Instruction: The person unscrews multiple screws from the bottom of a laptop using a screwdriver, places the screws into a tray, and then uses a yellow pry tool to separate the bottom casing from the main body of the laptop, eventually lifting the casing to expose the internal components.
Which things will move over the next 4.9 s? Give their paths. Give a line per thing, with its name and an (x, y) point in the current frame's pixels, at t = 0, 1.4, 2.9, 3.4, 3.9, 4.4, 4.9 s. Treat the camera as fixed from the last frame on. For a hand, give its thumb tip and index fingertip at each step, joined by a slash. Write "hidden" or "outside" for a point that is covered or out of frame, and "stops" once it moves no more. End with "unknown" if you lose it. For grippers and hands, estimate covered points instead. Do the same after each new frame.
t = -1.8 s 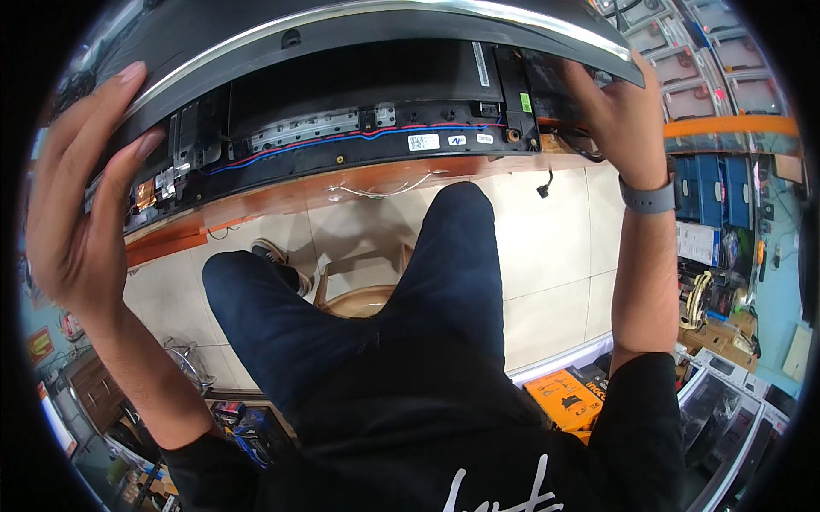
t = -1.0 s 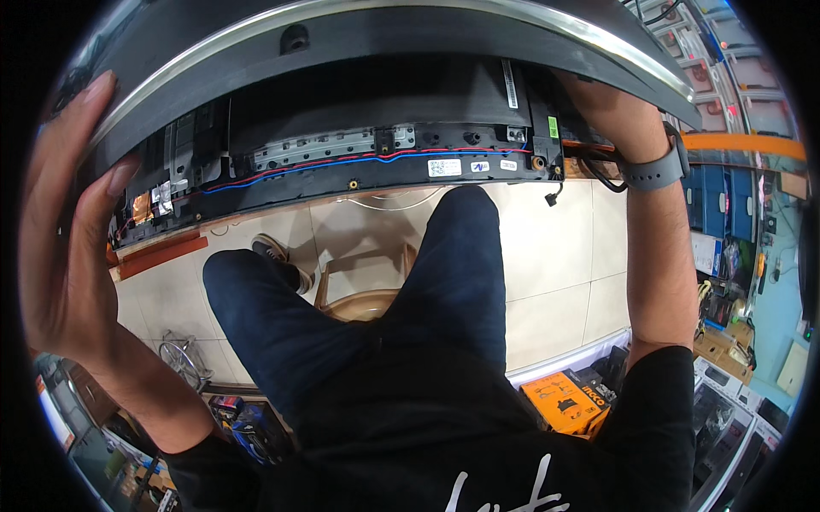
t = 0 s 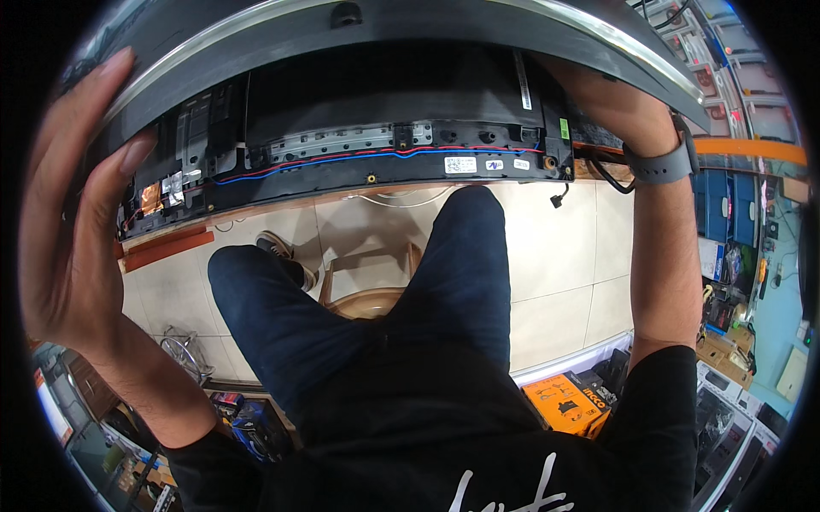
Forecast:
black laptop bottom cover with silver trim: (384, 15) (386, 19) (393, 12) (388, 12) (387, 15) (580, 14) (281, 2)
left hand: (99, 146)/(118, 91) (104, 155)/(125, 104) (91, 152)/(106, 101) (95, 143)/(106, 87) (157, 118)/(130, 60) (136, 116)/(148, 52) (111, 143)/(115, 66)
right hand: (566, 74)/(568, 35) (551, 75)/(550, 38) (567, 68)/(552, 41) (573, 68)/(564, 47) (574, 77)/(564, 53) (700, 167)/(686, 137) (592, 35)/outside

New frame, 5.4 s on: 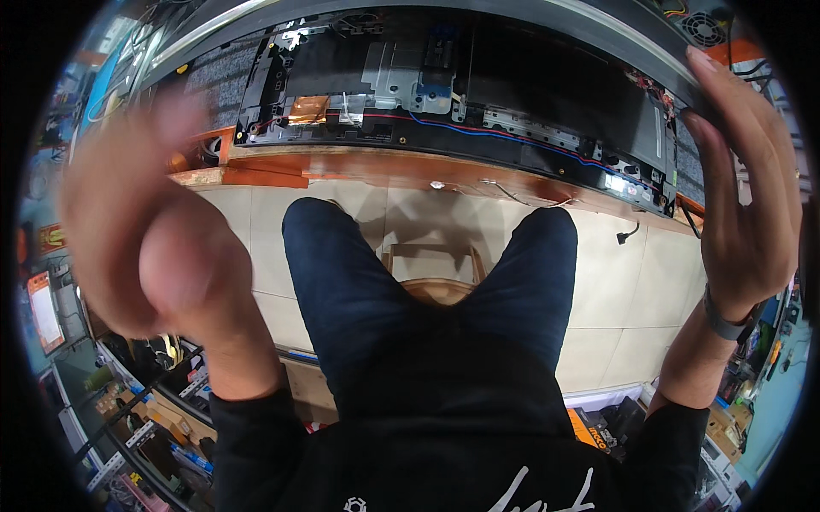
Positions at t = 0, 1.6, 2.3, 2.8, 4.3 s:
black laptop bottom cover with silver trim: (538, 10) outside outside outside outside
left hand: (167, 209)/(170, 117) (203, 37)/outside (203, 36)/outside (213, 36)/outside (200, 54)/(206, 4)
right hand: (717, 133)/(700, 81) (465, 63)/(469, 40) (438, 4)/outside (419, 1)/outside outside

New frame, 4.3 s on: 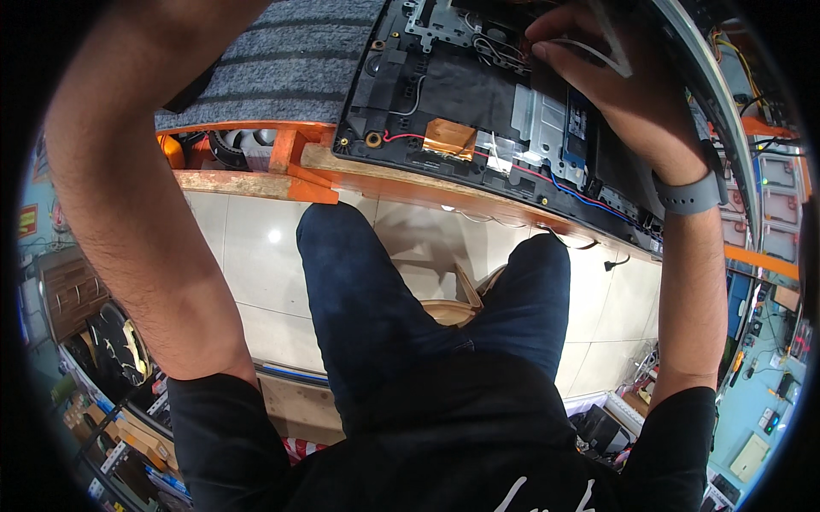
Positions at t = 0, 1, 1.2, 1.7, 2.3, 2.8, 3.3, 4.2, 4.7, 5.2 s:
left hand: outside (324, 8)/outside (321, 8)/outside (315, 12)/outside (309, 15)/outside (304, 17)/outside (301, 22)/outside (288, 27)/outside (279, 31)/outside (275, 36)/outside
right hand: (543, 43)/(537, 37) (542, 40)/(535, 30) (540, 37)/(531, 24) (535, 37)/(527, 21) (536, 44)/(527, 33) (534, 40)/(526, 27) (538, 37)/(523, 23) (535, 37)/(519, 21) (539, 36)/(522, 19) (541, 35)/(530, 19)

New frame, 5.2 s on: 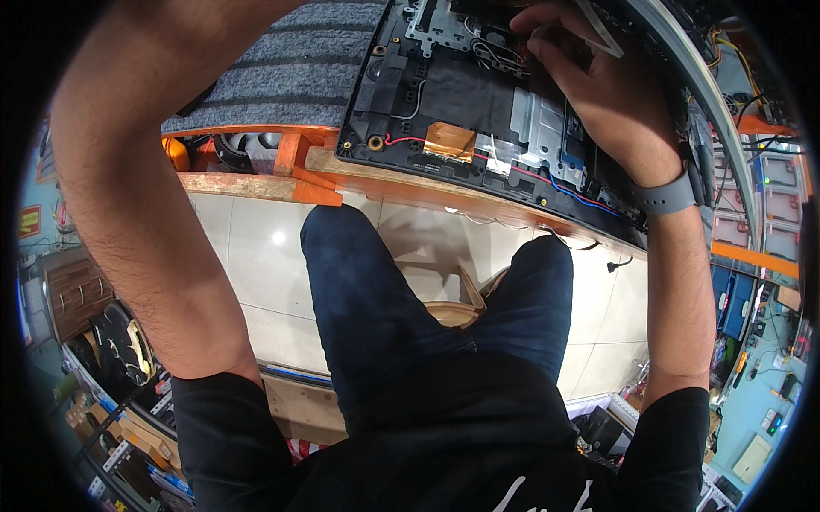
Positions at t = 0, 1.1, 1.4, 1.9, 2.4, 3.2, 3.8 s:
black laptop bottom cover with silver trim: (687, 51) (685, 50) (681, 47) (644, 18) (666, 28) (692, 49) (736, 55)
left hand: (281, 41)/outside (267, 50)/outside (267, 49)/outside outside unknown
right hand: (540, 37)/(529, 22) (537, 39)/(523, 15) (538, 34)/(535, 1) (636, 190)/(639, 125) (751, 235)/(757, 218) (721, 137)/(735, 113) (750, 149)/(764, 129)

